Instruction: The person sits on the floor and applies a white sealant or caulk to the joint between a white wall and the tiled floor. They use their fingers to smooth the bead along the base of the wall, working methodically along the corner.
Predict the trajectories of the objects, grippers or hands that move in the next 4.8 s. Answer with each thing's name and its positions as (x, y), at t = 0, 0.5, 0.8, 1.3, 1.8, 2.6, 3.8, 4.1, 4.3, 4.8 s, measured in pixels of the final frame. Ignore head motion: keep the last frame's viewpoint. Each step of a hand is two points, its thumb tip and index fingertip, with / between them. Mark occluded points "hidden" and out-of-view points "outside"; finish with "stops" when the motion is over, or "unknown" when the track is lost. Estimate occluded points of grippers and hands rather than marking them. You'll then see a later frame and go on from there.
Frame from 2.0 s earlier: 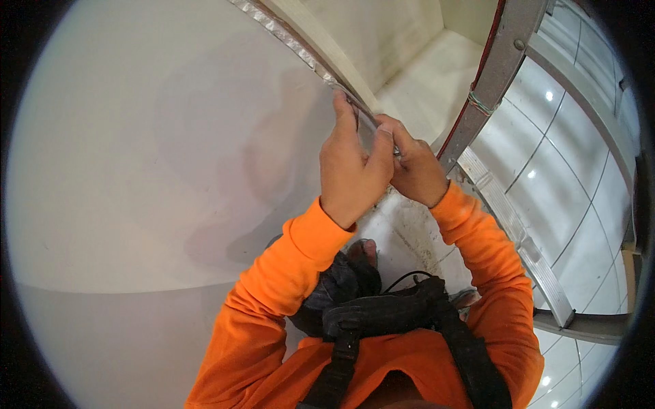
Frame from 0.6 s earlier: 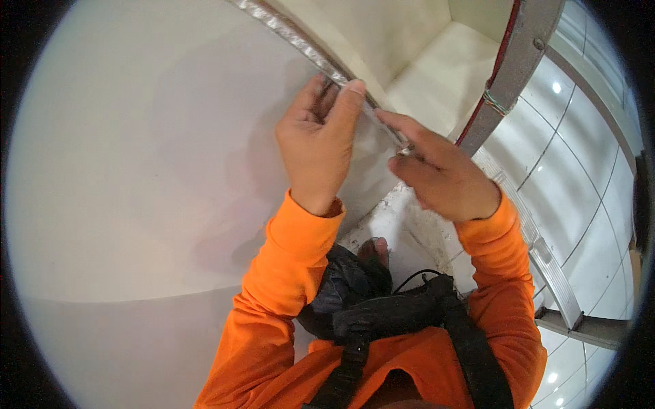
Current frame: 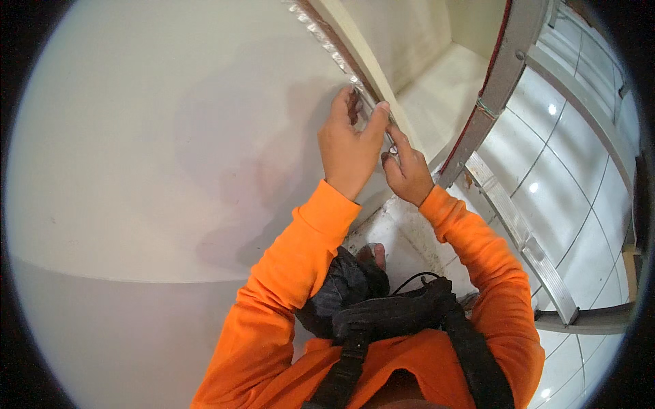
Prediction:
metal putty knife: (375, 115) (355, 115) (350, 117) (375, 150) (399, 132) (396, 130) (362, 124) (355, 127) (350, 127) (363, 125)
left hand: (379, 108)/(350, 91) (357, 115)/(347, 96) (347, 116)/(340, 97) (376, 132)/(368, 115) (414, 159)/(385, 109) (411, 153)/(377, 106) (357, 122)/(348, 97) (350, 123)/(346, 97) (345, 121)/(341, 97) (359, 110)/(349, 97)
right hand: (389, 157)/(388, 123) (350, 166)/(369, 132) (339, 170)/(360, 134) (365, 187)/(379, 151) (412, 164)/(405, 132) (411, 163)/(404, 129) (357, 165)/(373, 126) (345, 165)/(367, 130) (338, 165)/(361, 131) (369, 166)/(376, 125)

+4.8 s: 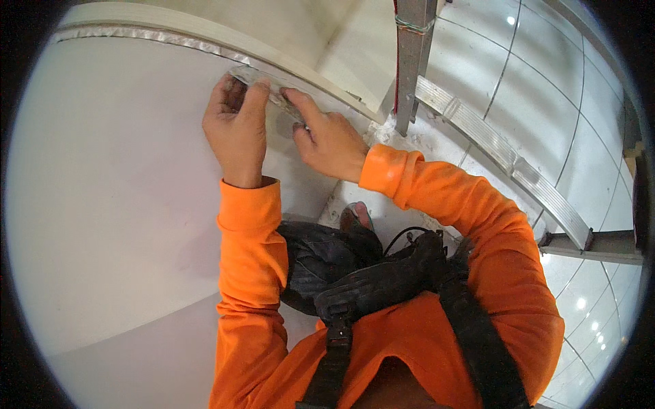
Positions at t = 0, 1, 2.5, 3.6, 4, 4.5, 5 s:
metal putty knife: (274, 94) (313, 121) (300, 85) (294, 87) (282, 93) (284, 103) (314, 77)
left hand: (259, 82)/(249, 72) (293, 105)/(280, 91) (297, 92)/(269, 78) (280, 67)/(275, 68) (265, 79)/(267, 69) (270, 93)/(266, 87) (321, 86)/(289, 75)
right hand: (300, 133)/(293, 88) (319, 143)/(317, 108) (323, 112)/(313, 87) (308, 124)/(307, 83) (279, 136)/(300, 95) (298, 150)/(305, 107) (337, 101)/(326, 85)

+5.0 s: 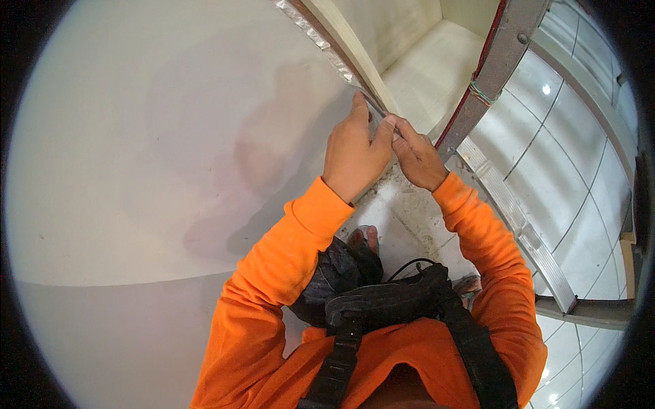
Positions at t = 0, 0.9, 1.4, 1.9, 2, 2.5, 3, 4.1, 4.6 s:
metal putty knife: (379, 110) (362, 105) (345, 105) (383, 111) (383, 113) (389, 115) (389, 116) (378, 112) (366, 119)
left hand: (388, 122)/(357, 100) (368, 102)/(362, 106) (345, 106)/(343, 100) (395, 128)/(364, 99) (398, 130)/(365, 100) (402, 131)/(368, 101) (399, 128)/(368, 101) (389, 111)/(375, 119) (362, 104)/(360, 107)
right hand: (393, 138)/(385, 119) (365, 147)/(370, 112) (319, 162)/(337, 126) (392, 143)/(384, 113) (394, 142)/(386, 112) (399, 142)/(389, 113) (399, 144)/(388, 114) (393, 144)/(386, 114) (362, 157)/(375, 121)

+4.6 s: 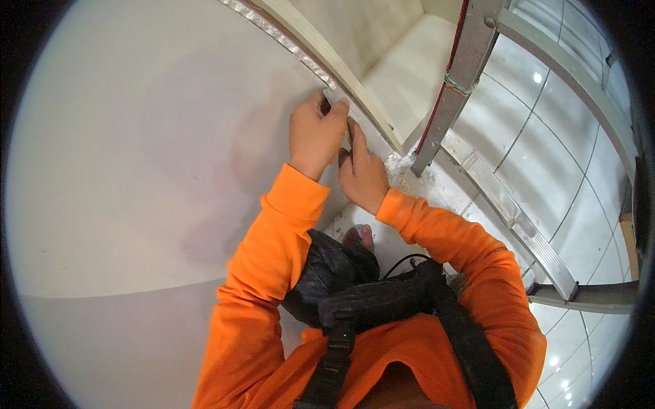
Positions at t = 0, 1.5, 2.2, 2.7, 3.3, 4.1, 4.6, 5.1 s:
metal putty knife: (345, 120) (370, 124) (369, 121) (342, 116) (334, 123) (369, 127) (354, 115) (338, 124)
left hand: (339, 105)/(337, 108) (382, 134)/(359, 117) (380, 131)/(353, 112) (350, 116)/(342, 118) (329, 116)/(330, 115) (378, 136)/(359, 133) (364, 116)/(354, 128) (333, 128)/(336, 132)
right hand: (344, 157)/(355, 121) (384, 136)/(374, 124) (384, 132)/(372, 123) (353, 148)/(354, 129) (319, 155)/(338, 129) (381, 134)/(369, 127) (371, 138)/(368, 124) (329, 155)/(346, 132)

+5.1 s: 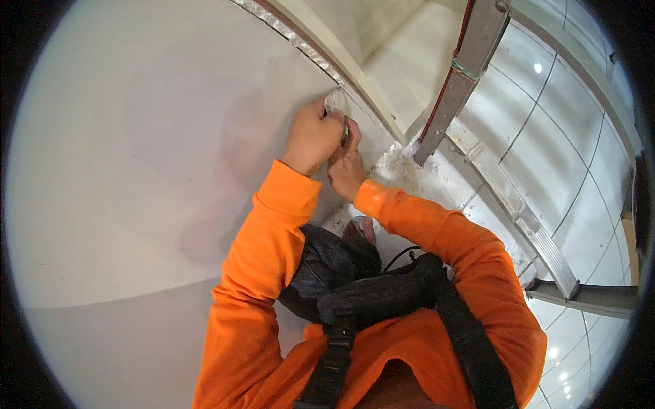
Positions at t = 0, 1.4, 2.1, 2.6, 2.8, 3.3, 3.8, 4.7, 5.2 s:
metal putty knife: (340, 109) (379, 116) (345, 110) (363, 117) (380, 114) (373, 114) (350, 116) (382, 127) (383, 124)
left hand: (334, 114)/(337, 118) (391, 126)/(368, 116) (345, 106)/(339, 116) (371, 118)/(360, 117) (388, 123)/(368, 119) (384, 115)/(365, 116) (344, 107)/(349, 113) (399, 143)/(362, 118) (397, 142)/(360, 113)
right hand: (330, 142)/(348, 118) (392, 120)/(383, 112) (342, 142)/(355, 125) (367, 140)/(370, 125) (392, 127)/(379, 127) (387, 124)/(379, 113) (335, 142)/(350, 120) (390, 123)/(376, 122) (391, 121)/(378, 122)

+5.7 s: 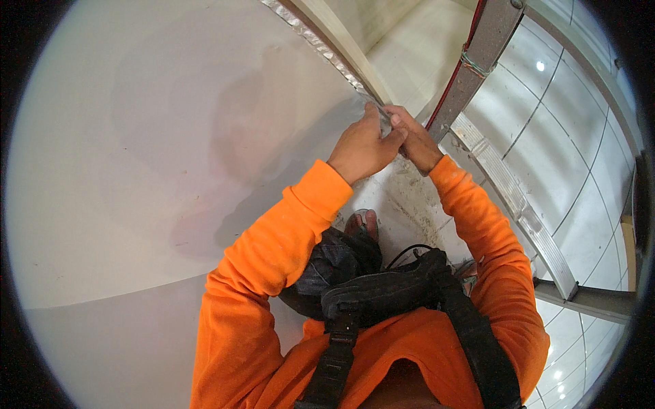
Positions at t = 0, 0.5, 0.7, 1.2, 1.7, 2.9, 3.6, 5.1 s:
metal putty knife: (385, 118) (385, 116) (378, 114) (359, 109) (348, 108) (384, 116) (380, 117) (384, 133)
left hand: (404, 134)/(362, 109) (400, 127)/(371, 111) (393, 119)/(375, 117) (359, 107)/(359, 115) (348, 109)/(344, 114) (397, 124)/(366, 109) (390, 119)/(376, 115) (391, 137)/(376, 138)
right hand: (394, 115)/(380, 114) (392, 117)/(381, 110) (385, 118)/(377, 113) (352, 127)/(366, 112) (327, 134)/(342, 114) (395, 123)/(385, 116) (389, 124)/(381, 121) (388, 145)/(381, 141)

